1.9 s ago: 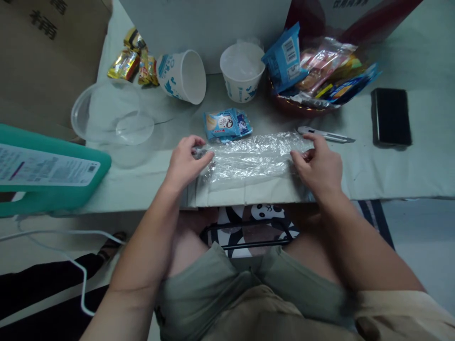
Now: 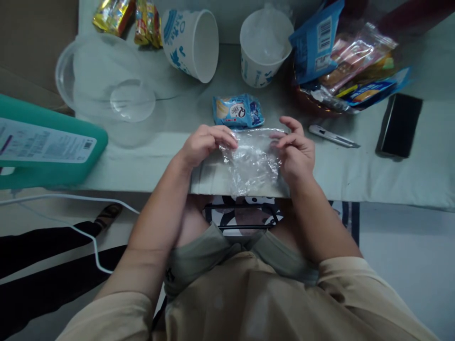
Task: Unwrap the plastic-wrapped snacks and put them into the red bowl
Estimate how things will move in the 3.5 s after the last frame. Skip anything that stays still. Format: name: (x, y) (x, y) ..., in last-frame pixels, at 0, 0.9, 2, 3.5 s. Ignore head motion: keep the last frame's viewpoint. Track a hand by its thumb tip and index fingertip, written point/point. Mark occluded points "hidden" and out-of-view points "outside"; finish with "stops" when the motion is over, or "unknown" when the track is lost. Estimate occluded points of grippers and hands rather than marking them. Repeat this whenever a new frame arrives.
clear plastic wrap: (253, 161) (251, 143) (264, 148) hidden
left hand: (229, 141)/(233, 149) (236, 142)/(239, 135) (268, 152)/(266, 140) unknown
right hand: (276, 138)/(265, 140) (266, 146)/(268, 139) (267, 155)/(262, 153) (283, 104)/(277, 111)

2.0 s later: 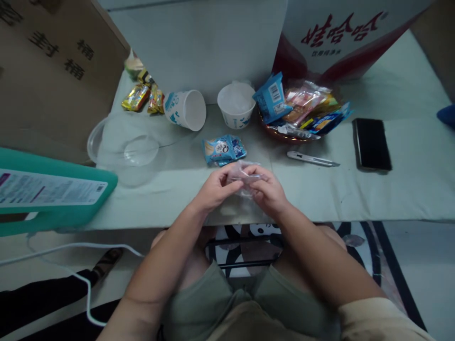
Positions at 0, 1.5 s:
right hand: (244, 182)/(242, 181) (254, 140)/(250, 145)

